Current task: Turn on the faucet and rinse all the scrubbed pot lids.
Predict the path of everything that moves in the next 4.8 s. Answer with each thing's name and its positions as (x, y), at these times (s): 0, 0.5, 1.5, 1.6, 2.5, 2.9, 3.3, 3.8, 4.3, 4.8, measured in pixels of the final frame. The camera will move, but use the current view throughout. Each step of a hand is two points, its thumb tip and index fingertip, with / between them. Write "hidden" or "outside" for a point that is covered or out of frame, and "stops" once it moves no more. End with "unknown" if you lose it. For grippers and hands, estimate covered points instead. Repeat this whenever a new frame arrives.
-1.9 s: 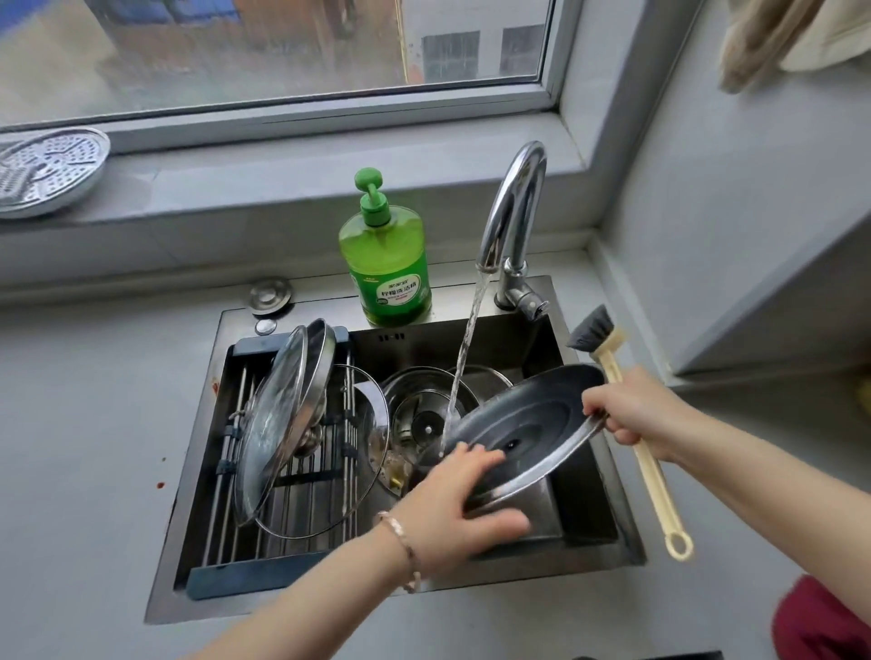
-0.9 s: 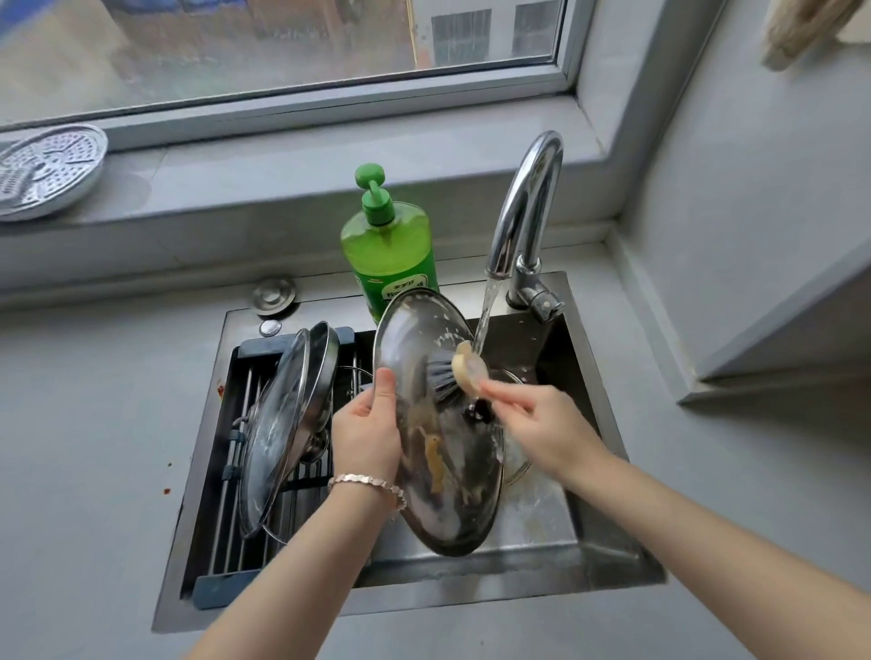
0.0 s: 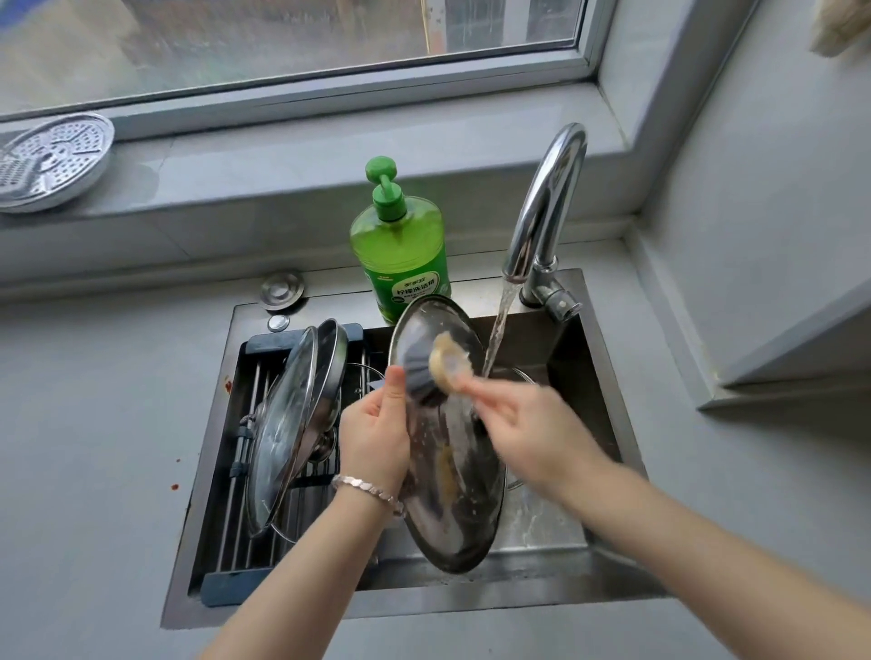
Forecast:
large steel pot lid with black knob: (448, 435) (428, 423) (515, 415) (519, 410) (465, 409) (537, 441) (469, 461) (526, 426) (535, 455) (401, 416)
dish brush with cream handle: (463, 377) (476, 478) (647, 509) (637, 510) (605, 479) (700, 468) (676, 539) (653, 405) (692, 519) (582, 509)
left hand: (400, 362)/(407, 427) (350, 358)/(364, 423) (405, 363)/(418, 370) (421, 353)/(436, 359) (341, 401)/(373, 406) (413, 455)/(449, 471) (348, 415)/(367, 439) (500, 330)/(509, 354) (426, 451)/(439, 485) (319, 385)/(327, 402)
right hand: (474, 399)/(444, 370) (492, 512)/(458, 473) (613, 454)/(632, 466) (607, 458)/(630, 474) (584, 414)/(587, 416) (641, 387)/(647, 391) (608, 468)/(636, 493) (601, 420)/(631, 437) (641, 458)/(655, 460) (537, 458)/(543, 459)

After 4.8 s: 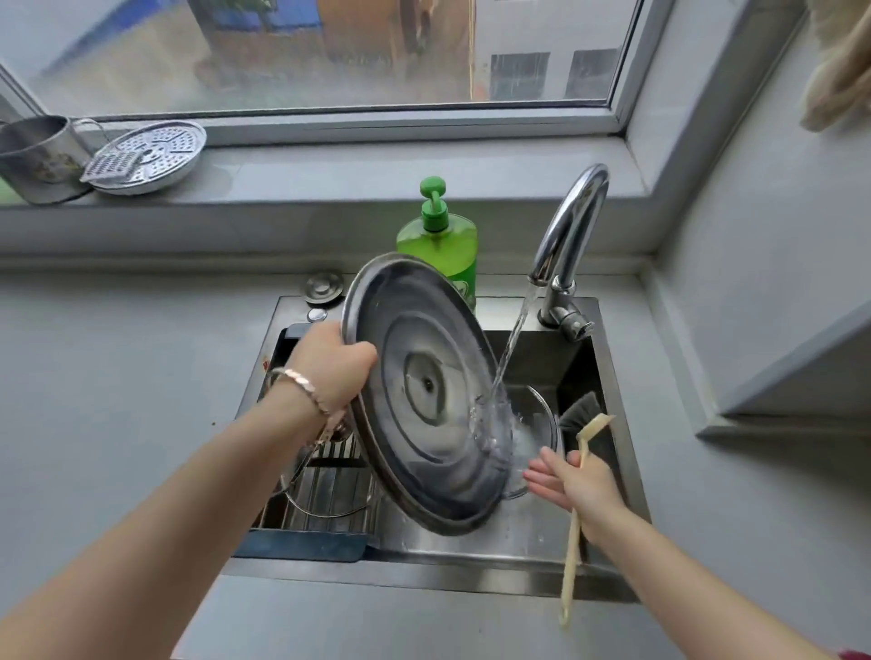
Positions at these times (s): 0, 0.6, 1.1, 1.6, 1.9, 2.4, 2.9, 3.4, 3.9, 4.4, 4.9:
large steel pot lid with black knob: (427, 392) (409, 376) (261, 259) (280, 385) (286, 399) (297, 422) stops
dish brush with cream handle: (578, 504) (568, 484) (533, 479) (530, 502) (535, 513) (550, 492) (519, 450) (628, 469) (573, 423) (522, 416) (513, 365)
domed steel lid with glass center: (449, 445) (449, 445) (449, 445) (449, 445) (449, 445) (449, 445) (455, 431) (525, 449) (492, 411) (482, 407) (501, 430)
left hand: (367, 348)/(374, 359) (388, 285)/(413, 287) (225, 293)/(264, 214) (290, 424)/(300, 350) (337, 425)/(314, 359) (434, 476)/(445, 479) (420, 490)/(437, 489) (465, 492)/(457, 510) (441, 478)/(445, 433) (438, 477)/(438, 420) (444, 486)/(453, 441)
right hand: (541, 453)/(547, 455) (538, 486)/(541, 485) (510, 489)/(503, 479) (502, 498)/(499, 494) (513, 513)/(510, 506) (521, 476)/(523, 469) (500, 439)/(510, 428) (604, 446)/(597, 437) (575, 428)/(568, 389) (523, 421)/(509, 392) (512, 369)/(509, 347)

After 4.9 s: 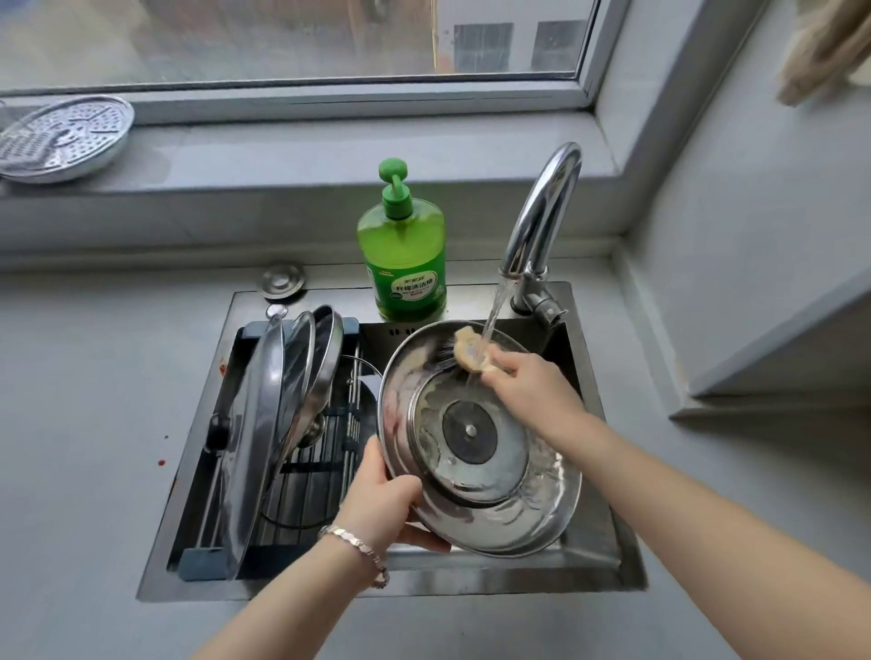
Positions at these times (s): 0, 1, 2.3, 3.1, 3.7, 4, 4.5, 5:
dish brush with cream handle: (487, 361) (637, 495) (480, 377) (489, 355) (494, 438) (581, 493) (602, 410) (542, 484)
domed steel lid with glass center: (476, 435) (524, 474) (454, 419) (458, 401) (417, 388) (468, 398) (481, 414) (449, 418)
left hand: (419, 497)/(426, 449) (488, 477)/(459, 462) (415, 330)/(430, 378) (414, 318)/(418, 367) (340, 333)/(373, 368) (355, 350)/(416, 368) (398, 409)/(423, 429) (424, 366)/(410, 379)
right hand: (486, 365)/(482, 341) (598, 465)/(606, 459) (489, 397)/(467, 367) (491, 370)/(478, 338) (499, 458)/(481, 420) (570, 392)/(558, 434) (553, 366)/(557, 369) (511, 418)/(497, 435)

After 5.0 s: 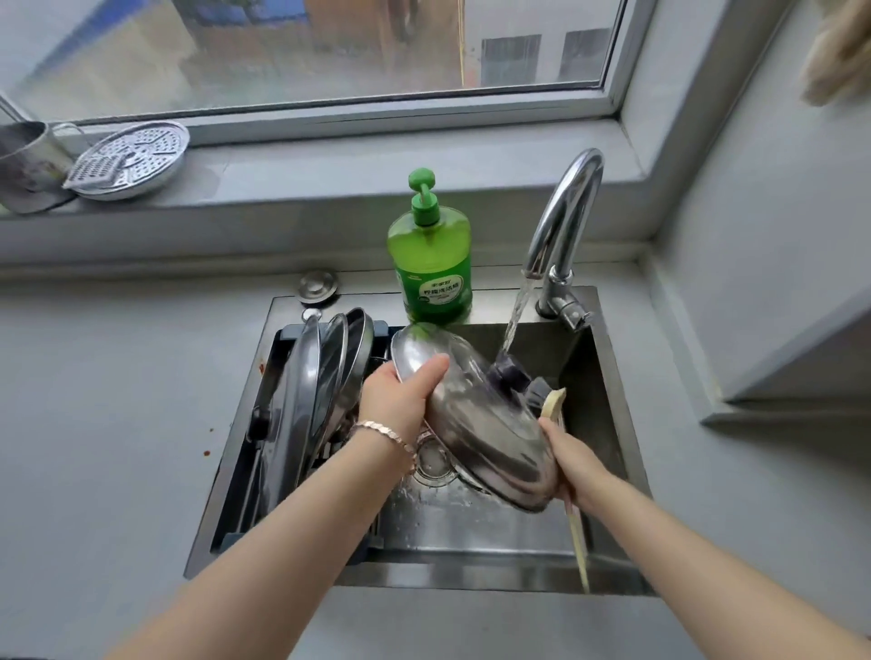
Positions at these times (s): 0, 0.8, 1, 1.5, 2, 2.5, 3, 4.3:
dish brush with cream handle: (566, 483) (565, 487) (544, 487) (519, 515) (524, 535) (551, 524) (567, 486) (529, 425)
domed steel lid with glass center: (474, 415) (340, 327) (291, 326) (272, 400) (278, 413) (280, 403) stops
clear glass lid with black knob: (505, 429) (505, 429) (505, 429) (505, 429) (505, 429) (505, 429) (505, 429) (487, 422)
left hand: (450, 362)/(436, 374) (258, 275)/(248, 304) (173, 338)/(208, 337) (220, 459)/(221, 465) (241, 476)/(242, 479) (375, 448)/(388, 434) (438, 481)/(446, 482) (456, 458)/(447, 390)
right hand: (535, 418)/(521, 434) (531, 472)/(526, 477) (515, 474)/(511, 480) (489, 501)/(488, 506) (485, 503)/(482, 509) (505, 493)/(501, 498) (544, 463)/(545, 462) (530, 428)/(505, 412)

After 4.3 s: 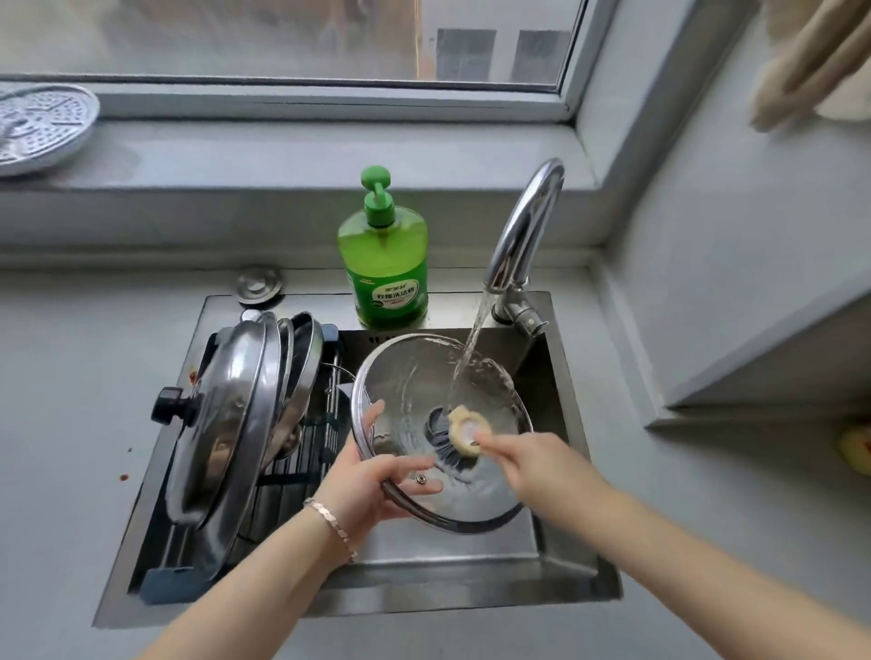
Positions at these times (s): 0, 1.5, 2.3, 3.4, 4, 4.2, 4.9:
dish brush with cream handle: (487, 441) (617, 509) (592, 447) (524, 388) (438, 428) (532, 489) (556, 361)
clear glass lid with black knob: (442, 430) (473, 445) (439, 418) (416, 390) (419, 390) (387, 394) (383, 407)
left hand: (412, 480)/(403, 405) (405, 502)/(426, 432) (446, 395)/(447, 418) (360, 333)/(369, 367) (347, 334)/(386, 363) (353, 341)/(362, 359) (401, 355)/(398, 374)
right hand: (488, 445)/(463, 427) (554, 441)/(568, 447) (560, 368)/(549, 344) (514, 393)/(506, 372) (440, 440)/(417, 406) (527, 485)/(506, 464) (545, 333)/(546, 327)

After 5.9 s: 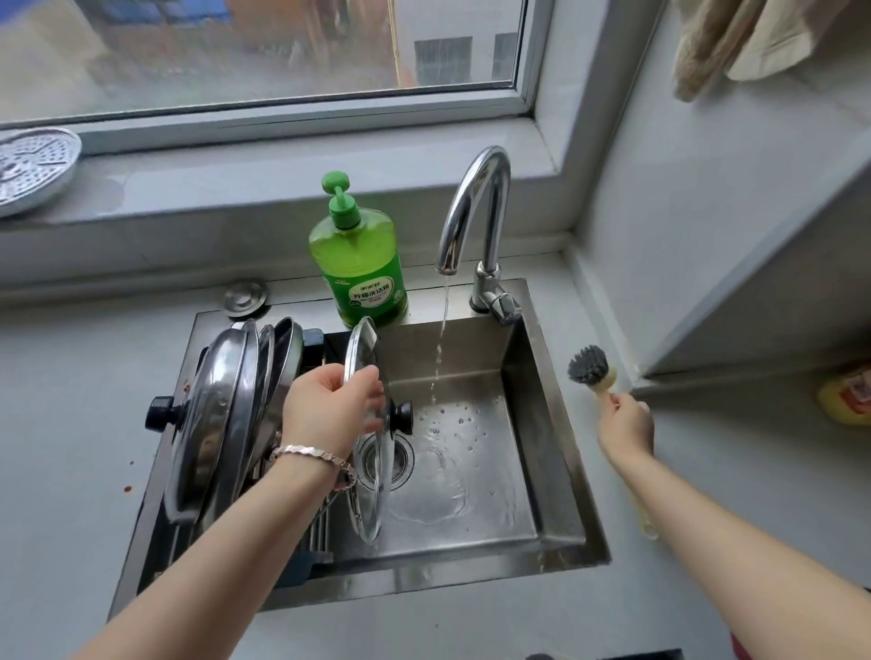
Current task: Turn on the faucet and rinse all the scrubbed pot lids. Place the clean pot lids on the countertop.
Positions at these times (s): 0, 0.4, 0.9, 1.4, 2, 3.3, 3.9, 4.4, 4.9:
dish brush with cream handle: (621, 435) (613, 450) (605, 423) stops
domed steel lid with glass center: (203, 425) (203, 425) (203, 425) (221, 429) (46, 396) outside outside outside hidden
clear glass lid with black knob: (370, 429) (379, 441) (411, 432) (391, 424) (274, 409) outside outside outside outside
left hand: (372, 372)/(377, 389) (382, 383)/(381, 396) (368, 386)/(374, 424) (179, 387)/(171, 383) (21, 343)/(25, 353) outside outside outside outside
right hand: (616, 400)/(606, 410) (571, 393)/(586, 378) (427, 389)/(436, 401) (367, 374)/(378, 388) (210, 345)/(237, 362) outside outside outside (166, 395)/(205, 365)

